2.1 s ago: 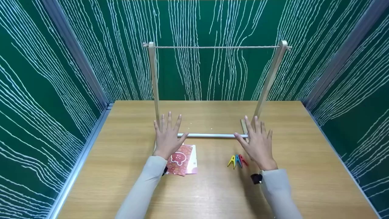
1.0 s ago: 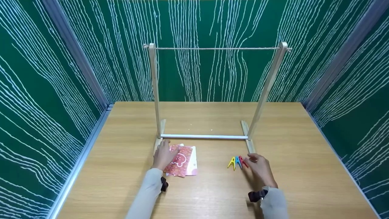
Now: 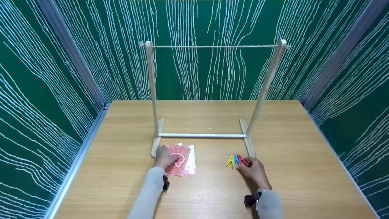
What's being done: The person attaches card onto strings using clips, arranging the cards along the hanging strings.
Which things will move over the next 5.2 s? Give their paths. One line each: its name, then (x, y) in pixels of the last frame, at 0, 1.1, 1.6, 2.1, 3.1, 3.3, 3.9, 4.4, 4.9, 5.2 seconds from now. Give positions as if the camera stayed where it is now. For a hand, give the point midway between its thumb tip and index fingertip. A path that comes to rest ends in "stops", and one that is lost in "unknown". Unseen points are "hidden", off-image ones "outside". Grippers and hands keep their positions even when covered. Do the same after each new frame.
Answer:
red card with bear picture: (177, 160) (178, 160) (178, 158) (181, 154) (199, 137) (203, 133) (219, 116) (228, 103) (235, 88) (236, 80)
red clothespin: (242, 160) (242, 161) (244, 159) (246, 154) (252, 138) (252, 133) (253, 115) (255, 97) (260, 75) (263, 62)
left hand: (181, 153) (182, 153) (180, 148) (181, 142) (197, 129) (201, 124) (217, 110) (226, 96) (230, 82) (232, 74)
right hand: (248, 162) (250, 164) (253, 159) (256, 151) (263, 133) (263, 128) (264, 110) (267, 92) (273, 70) (277, 58)

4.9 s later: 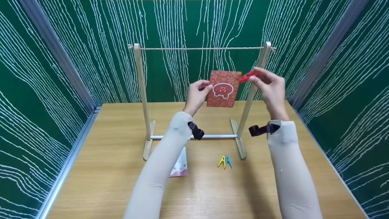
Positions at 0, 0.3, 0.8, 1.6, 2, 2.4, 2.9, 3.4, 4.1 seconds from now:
red card with bear picture: (224, 89) (225, 81) (229, 74) (231, 69) (231, 71) (230, 73) (231, 76) (231, 76) (231, 71)
red clothespin: (247, 77) (249, 64) (251, 51) (248, 45) (245, 49) (243, 52) (242, 55) (242, 55) (243, 51)
left hand: (219, 83) (220, 75) (224, 67) (226, 63) (226, 65) (226, 67) (228, 70) (227, 70) (225, 68)
right hand: (259, 71) (262, 60) (266, 45) (261, 37) (258, 40) (256, 43) (252, 46) (250, 47) (252, 43)

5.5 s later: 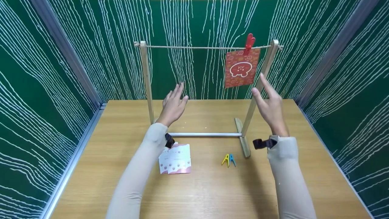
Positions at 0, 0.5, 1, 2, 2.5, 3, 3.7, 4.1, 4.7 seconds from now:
right hand: (265, 81) (257, 110) (252, 130) (245, 154) (238, 160) stops

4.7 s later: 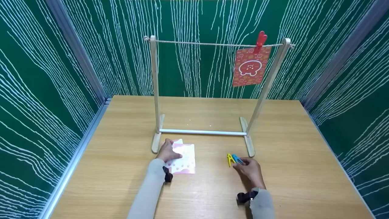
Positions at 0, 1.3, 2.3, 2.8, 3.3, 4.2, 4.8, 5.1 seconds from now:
white and pink card: (183, 159) (186, 154) (195, 133) (201, 123) (206, 113) (212, 95) (215, 83) (216, 77)
blue clothespin: (237, 159) (238, 149) (236, 137) (235, 126) (234, 116) (233, 93) (235, 75) (235, 64)
left hand: (186, 149) (186, 142) (194, 124) (199, 113) (203, 104) (208, 85) (212, 73) (211, 68)
right hand: (244, 161) (249, 149) (247, 131) (245, 120) (245, 111) (245, 89) (248, 70) (249, 60)

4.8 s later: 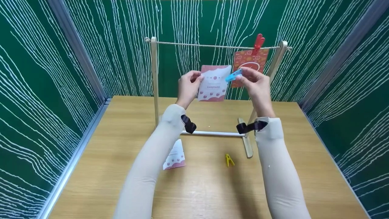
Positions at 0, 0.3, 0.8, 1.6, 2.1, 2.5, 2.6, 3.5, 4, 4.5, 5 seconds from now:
white and pink card: (214, 83) (215, 78) (216, 72) (217, 67) (217, 67) (216, 69) (216, 70) (215, 71) (215, 66) stops
blue clothespin: (233, 76) (233, 66) (233, 56) (232, 43) (228, 44) (225, 48) (224, 49) (222, 51) (222, 45) stops
left hand: (211, 74) (210, 69) (211, 62) (213, 56) (213, 56) (213, 57) (213, 58) (211, 59) (206, 59) (194, 72) (186, 92)
right hand: (245, 71) (247, 61) (247, 51) (247, 35) (242, 36) (238, 38) (237, 39) (232, 42) (238, 43) (246, 63) (250, 91)

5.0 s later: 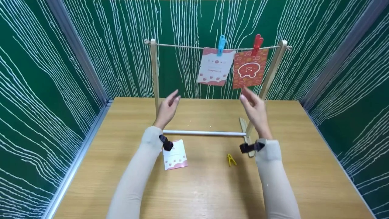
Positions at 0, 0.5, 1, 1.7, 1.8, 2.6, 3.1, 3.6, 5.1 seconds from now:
left hand: (186, 92) (181, 114) (180, 131) (181, 142) (180, 143) (181, 149) (181, 148) (181, 148) (182, 142)
right hand: (251, 90) (249, 117) (247, 136) (242, 153) (240, 155) (238, 161) (238, 161) (239, 162) (247, 154)

